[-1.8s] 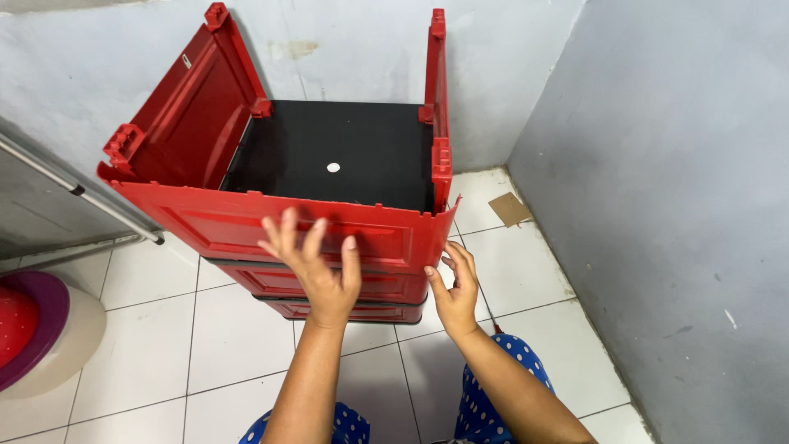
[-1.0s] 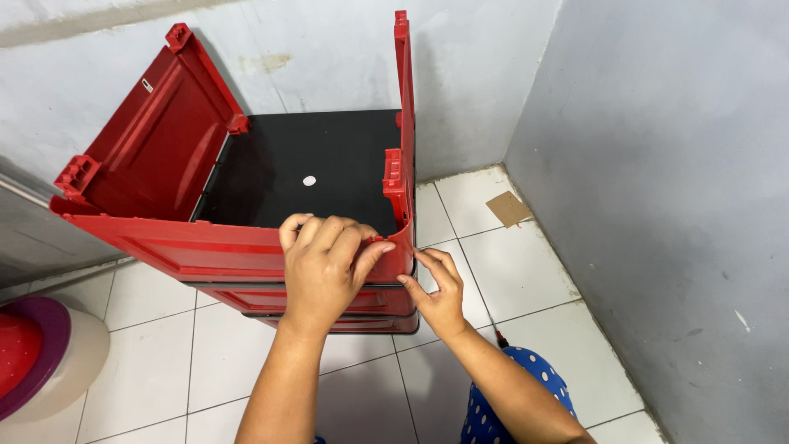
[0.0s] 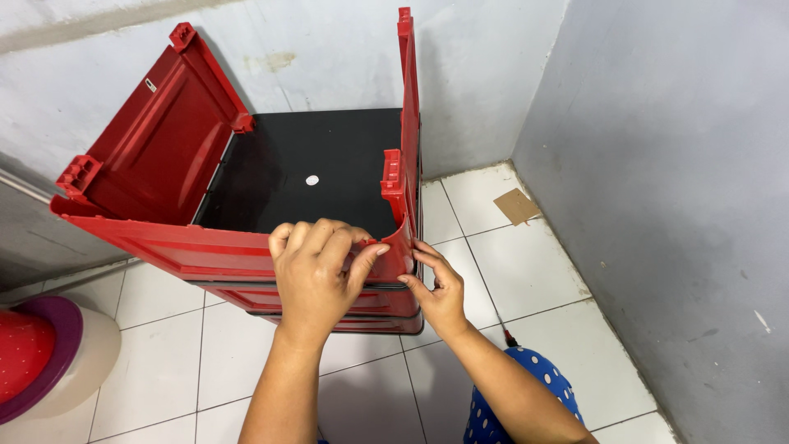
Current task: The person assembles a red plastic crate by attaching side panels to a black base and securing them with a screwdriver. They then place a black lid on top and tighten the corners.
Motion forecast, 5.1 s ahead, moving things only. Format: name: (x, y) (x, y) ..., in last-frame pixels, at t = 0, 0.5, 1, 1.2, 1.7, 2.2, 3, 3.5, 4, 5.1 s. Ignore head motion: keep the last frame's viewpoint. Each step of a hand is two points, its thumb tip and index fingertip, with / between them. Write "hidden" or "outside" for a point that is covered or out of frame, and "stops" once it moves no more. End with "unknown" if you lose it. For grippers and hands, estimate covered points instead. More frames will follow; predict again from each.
left hand: (387, 244)/(361, 243) (385, 241)/(361, 243) (392, 241)/(366, 243) (390, 239)/(365, 240) (385, 235)/(362, 234) (406, 216)/(378, 185) (398, 228)/(385, 185) stops
right hand: (400, 277)/(413, 251) (402, 276)/(415, 255) (399, 276)/(415, 241) (398, 268)/(412, 236) (395, 265)/(410, 233) (398, 261)/(411, 230) (396, 266)/(409, 235) (402, 256)/(414, 232) (401, 258)/(413, 219) (401, 281)/(417, 257)

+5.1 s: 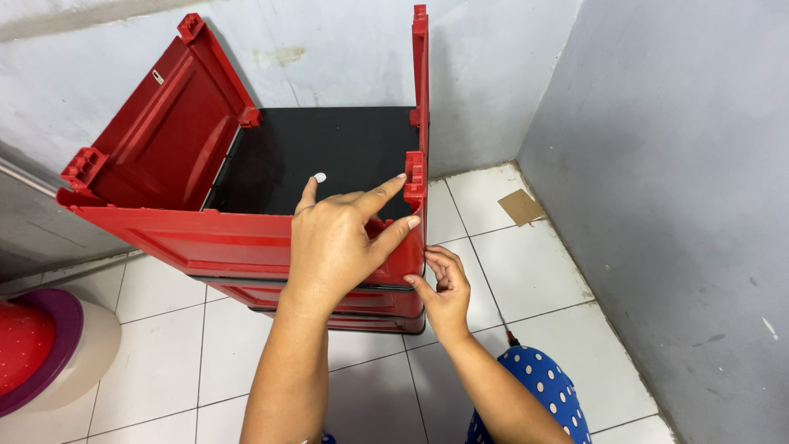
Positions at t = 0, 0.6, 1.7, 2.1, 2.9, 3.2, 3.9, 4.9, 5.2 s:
red plastic drawer cabinet: (292, 200) (290, 200) (294, 200) (292, 200) (290, 208) (290, 213) (278, 219) (297, 207) (291, 213)
left hand: (414, 221)/(401, 181) (414, 222)/(398, 185) (402, 252)/(404, 182) (402, 253)/(404, 186) (405, 254)/(403, 191) (404, 257)/(405, 197) (386, 251)/(382, 204) (309, 283)/(245, 273) (300, 283)/(239, 272)
right hand: (408, 277)/(425, 253) (407, 274)/(422, 242) (406, 290)/(425, 246) (406, 282)/(422, 245) (403, 276)/(425, 240) (404, 277)/(425, 242) (401, 275)/(423, 236) (418, 258)/(431, 232) (412, 280)/(427, 255)

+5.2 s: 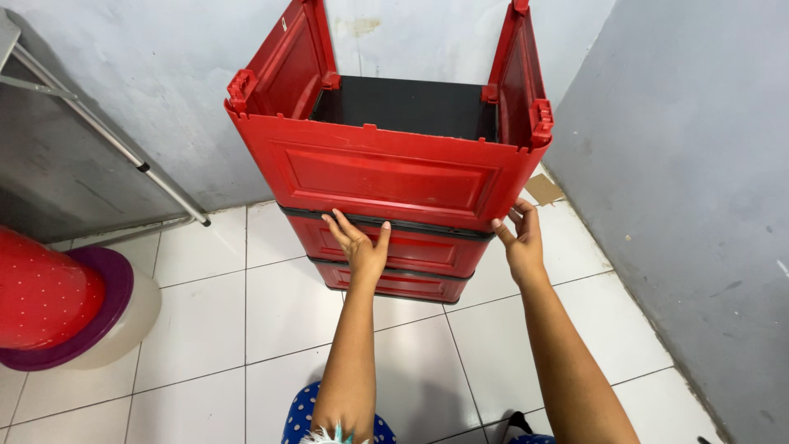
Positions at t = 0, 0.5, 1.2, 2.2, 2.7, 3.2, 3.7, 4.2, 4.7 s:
red plastic drawer cabinet: (390, 160) (379, 193) (389, 189) (402, 181) (423, 173) (414, 171) stops
left hand: (387, 226)/(331, 213) (332, 212)/(303, 209) (453, 280)/(396, 254) (403, 282)/(359, 247) (343, 244)/(310, 212) (329, 234)/(301, 210) (346, 237)/(300, 210) (353, 235)/(297, 215) (348, 235)/(292, 218)
right hand: (494, 225)/(508, 204) (448, 283)/(468, 263) (520, 194)/(529, 173) (549, 205)/(550, 175) (539, 255)/(544, 225) (510, 228)/(519, 208) (495, 235)/(516, 208) (493, 230)/(522, 208) (490, 242)/(513, 213)

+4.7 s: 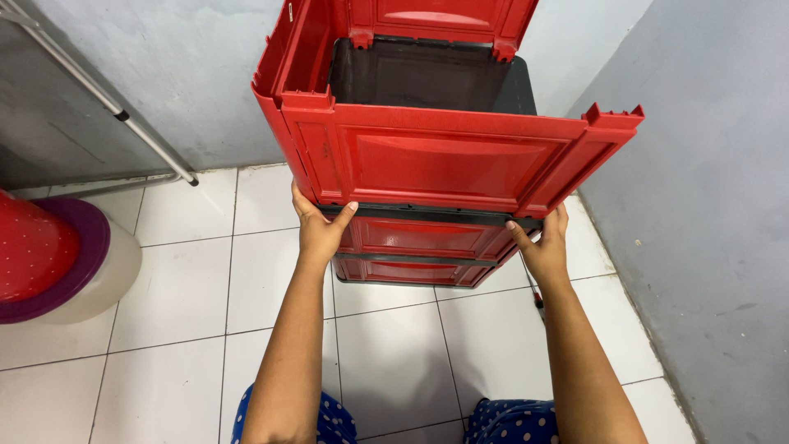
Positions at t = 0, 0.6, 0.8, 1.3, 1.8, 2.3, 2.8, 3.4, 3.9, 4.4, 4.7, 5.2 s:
red plastic drawer cabinet: (429, 142) (420, 137) (413, 146) (422, 143) (413, 142) (417, 139) (402, 140) (399, 134) (399, 133) (397, 130) (396, 131) (371, 124)
left hand: (354, 206)/(292, 181) (385, 212)/(339, 189) (349, 192)/(310, 171) (402, 228)/(359, 183) (426, 243)/(380, 199) (393, 231)/(351, 182) (308, 211)/(279, 167) (301, 196)/(278, 171) (302, 192)/(278, 168) (301, 189)/(280, 166) (300, 189)/(279, 166) (306, 235)/(272, 226)
right hand: (508, 225)/(536, 195) (499, 240)/(515, 218) (464, 270)/(474, 249) (421, 272)/(432, 239) (465, 257)/(472, 227) (467, 248)/(465, 236) (504, 218)/(510, 201) (496, 209)/(511, 187) (496, 204)/(511, 183) (494, 204)/(509, 183) (493, 204)/(508, 185) (520, 251)/(524, 214)

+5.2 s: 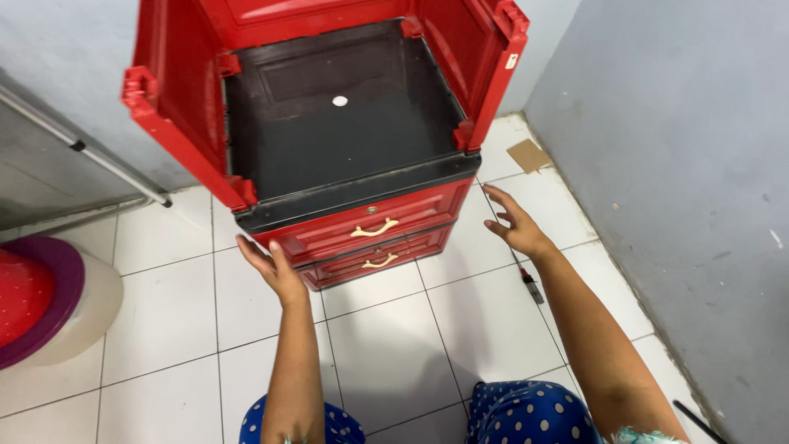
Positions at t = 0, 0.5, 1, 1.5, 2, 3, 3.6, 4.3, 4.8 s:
red and black screwdriver: (528, 280) (538, 279) (533, 266) (449, 266) (327, 303) hidden hidden outside outside
left hand: (273, 243)/(239, 238) (412, 312)/(395, 285) (405, 312)/(396, 295) (393, 324)/(391, 300) (296, 424)/(288, 352) outside outside outside outside
right hand: (486, 225)/(484, 189) (552, 306)/(545, 289) (532, 282)/(522, 274) (461, 287)/(455, 279) (384, 364)/(339, 282) outside outside outside outside

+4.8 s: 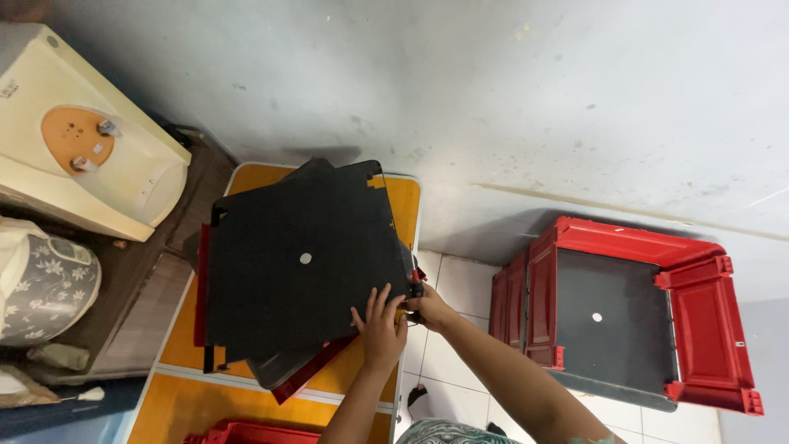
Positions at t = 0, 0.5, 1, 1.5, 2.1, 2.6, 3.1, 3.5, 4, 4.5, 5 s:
red and black screwdriver: (415, 282) (418, 281) (449, 307) (558, 363) (615, 394) outside outside outside outside outside outside
black square panel with white sticker: (306, 259) (312, 259) (338, 260) (451, 280) (488, 302) (574, 333) (618, 339) (639, 335) (707, 334) (705, 370) (646, 339)
left hand: (403, 316)/(402, 297) (403, 314)/(402, 295) (396, 313)/(395, 295) (380, 317)/(373, 296) (352, 350)/(346, 341) (468, 364)/(458, 359) (500, 373)/(499, 366) (520, 374)/(524, 377) (582, 380)/(574, 367) (584, 411)/(573, 395) (538, 392)/(539, 382)
right hand: (405, 306)/(402, 279) (413, 309)/(407, 283) (439, 332)/(433, 307) (537, 387)/(537, 353) (599, 422)/(594, 378) outside/(699, 428) outside/(760, 433) outside outside outside outside

